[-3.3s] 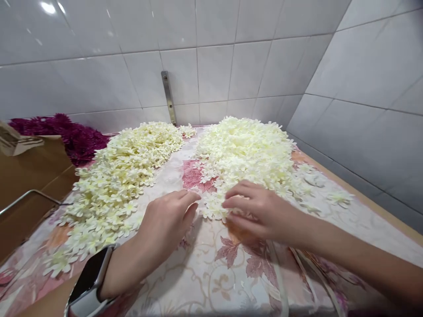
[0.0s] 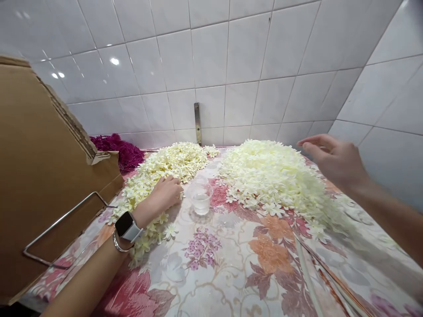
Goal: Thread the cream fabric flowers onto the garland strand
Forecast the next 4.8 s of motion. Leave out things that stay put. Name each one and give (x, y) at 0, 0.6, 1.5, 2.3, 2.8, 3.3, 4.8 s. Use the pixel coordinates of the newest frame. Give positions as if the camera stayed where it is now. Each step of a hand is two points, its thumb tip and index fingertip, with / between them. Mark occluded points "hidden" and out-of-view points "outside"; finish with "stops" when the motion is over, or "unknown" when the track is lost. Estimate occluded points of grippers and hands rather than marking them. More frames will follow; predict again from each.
cream fabric flower: hidden (182, 176) (239, 227) (244, 232) (248, 226) (248, 226) (239, 230)
left hand: (180, 196)/(181, 198) (190, 185)/(189, 177) (248, 237)/(236, 215) (246, 231)/(236, 228) (247, 234)/(238, 222) (249, 230)/(246, 234) (245, 233)/(238, 226)
right hand: (301, 145)/(298, 145) (192, 196)/(191, 195) (245, 230)/(229, 220) (245, 238)/(237, 233) (254, 232)/(248, 239) (252, 225)/(259, 244) (252, 223)/(251, 224)

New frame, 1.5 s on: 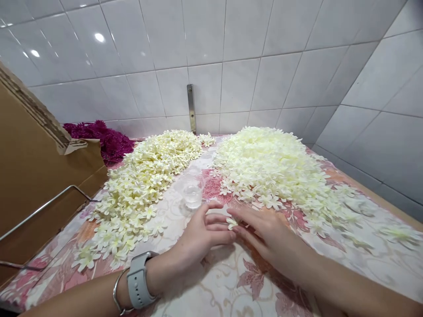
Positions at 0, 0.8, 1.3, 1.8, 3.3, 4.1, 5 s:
cream fabric flower: (231, 223) (237, 228) (242, 221) (242, 221) (232, 226) (235, 227) (236, 227)
left hand: (241, 235)/(229, 209) (239, 228)/(229, 224) (240, 232)/(231, 217) (243, 227)/(239, 230) (238, 229)/(230, 222) stops
right hand: (239, 226)/(221, 215) (238, 235)/(230, 229) (248, 229)/(242, 236) (246, 221)/(253, 241) (247, 218)/(246, 219) (243, 220)/(244, 221) (246, 217)/(242, 210)

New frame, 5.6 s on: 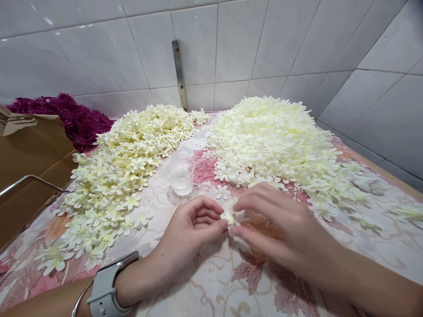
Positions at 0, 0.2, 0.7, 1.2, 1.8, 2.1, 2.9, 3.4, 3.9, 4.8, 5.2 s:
cream fabric flower: (229, 218) (232, 225) (229, 221) (233, 220) (233, 223) (234, 225) (233, 223) (233, 209) (235, 214) (234, 217) (228, 213)
left hand: (234, 222)/(225, 216) (236, 225)/(226, 218) (236, 224)/(227, 218) (235, 220)/(225, 215) (235, 223)/(226, 217) (236, 225)/(227, 218) (236, 223)/(226, 218) (234, 216)/(224, 210) (239, 225)/(233, 222) (238, 224)/(234, 221) (235, 213)/(226, 215)
right hand: (241, 213)/(239, 212) (237, 222)/(241, 238) (238, 221)/(236, 224) (248, 202)/(247, 196) (251, 197)/(247, 192) (236, 218)/(240, 235) (237, 220)/(245, 237) (240, 211)/(233, 219) (236, 217)/(265, 240) (235, 219)/(259, 243) (242, 200)/(249, 196)

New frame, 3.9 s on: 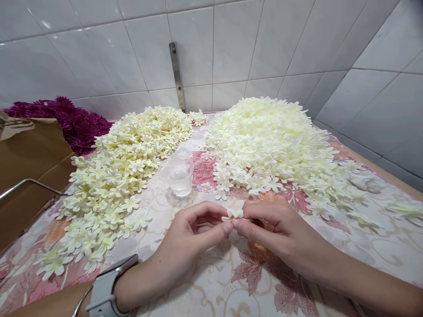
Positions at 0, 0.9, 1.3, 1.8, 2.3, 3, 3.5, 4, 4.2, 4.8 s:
cream fabric flower: (233, 215) (232, 218) (227, 214) (233, 219) (238, 230) (230, 218) (229, 211) (224, 210) (229, 217) (229, 218)
left hand: (237, 226)/(232, 223) (236, 225)/(232, 222) (233, 214)/(224, 216) (239, 222)/(229, 221) (237, 226)/(235, 228) (237, 224)/(233, 222) (227, 211)/(226, 216) (226, 209)/(221, 214) (232, 217)/(229, 225) (228, 213)/(226, 222)
right hand: (235, 218)/(264, 241) (234, 220)/(257, 243) (240, 201)/(247, 197) (233, 223)/(252, 238) (226, 236)/(264, 244) (234, 219)/(242, 239) (238, 206)/(252, 226) (240, 203)/(248, 210) (234, 217)/(236, 229) (236, 213)/(248, 225)

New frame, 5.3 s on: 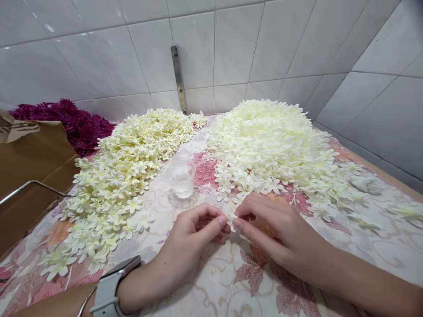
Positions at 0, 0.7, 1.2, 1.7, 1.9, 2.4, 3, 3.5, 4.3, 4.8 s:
cream fabric flower: (231, 220) (233, 222) (229, 230) (230, 217) (233, 219) (237, 230) (233, 204) hidden hidden hidden
cream fabric flower: hidden hidden hidden hidden hidden hidden hidden hidden (136, 145) (220, 241)
left hand: (233, 218)/(231, 227) (242, 229)/(237, 233) (235, 234)/(234, 241) (234, 222)/(232, 228) (237, 224)/(235, 225) (231, 226)/(227, 237) (205, 197)/(217, 187) (137, 158)/(144, 159) (139, 156)/(148, 145) (218, 231)/(217, 243)
right hand: (237, 220)/(238, 231) (236, 218)/(237, 234) (234, 234)/(234, 236) (240, 219)/(238, 231) (236, 218)/(242, 233) (240, 221)/(254, 233) (247, 203)/(245, 208) (261, 174)/(259, 178) (225, 164)/(218, 169) (154, 171)/(157, 166)

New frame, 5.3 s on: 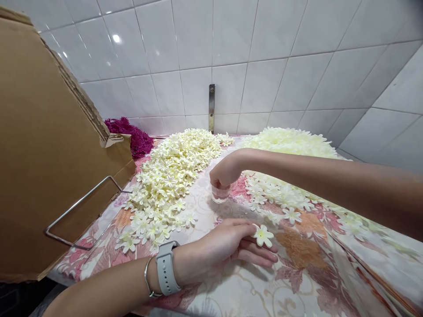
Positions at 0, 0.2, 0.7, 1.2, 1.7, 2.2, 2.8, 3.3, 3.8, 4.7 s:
cream fabric flower: (263, 235) (260, 232) (243, 210) (262, 219) (278, 227) (275, 219) (289, 230) (284, 213) (283, 215) (280, 220)
left hand: (257, 228)/(264, 236) (253, 225)/(258, 233) (236, 205)/(243, 209) (261, 217)/(259, 212) (271, 225)/(269, 214) (284, 224)/(282, 227) (274, 218)/(280, 227) (265, 211)/(266, 218) (272, 215)/(273, 223) (289, 226)/(297, 239)

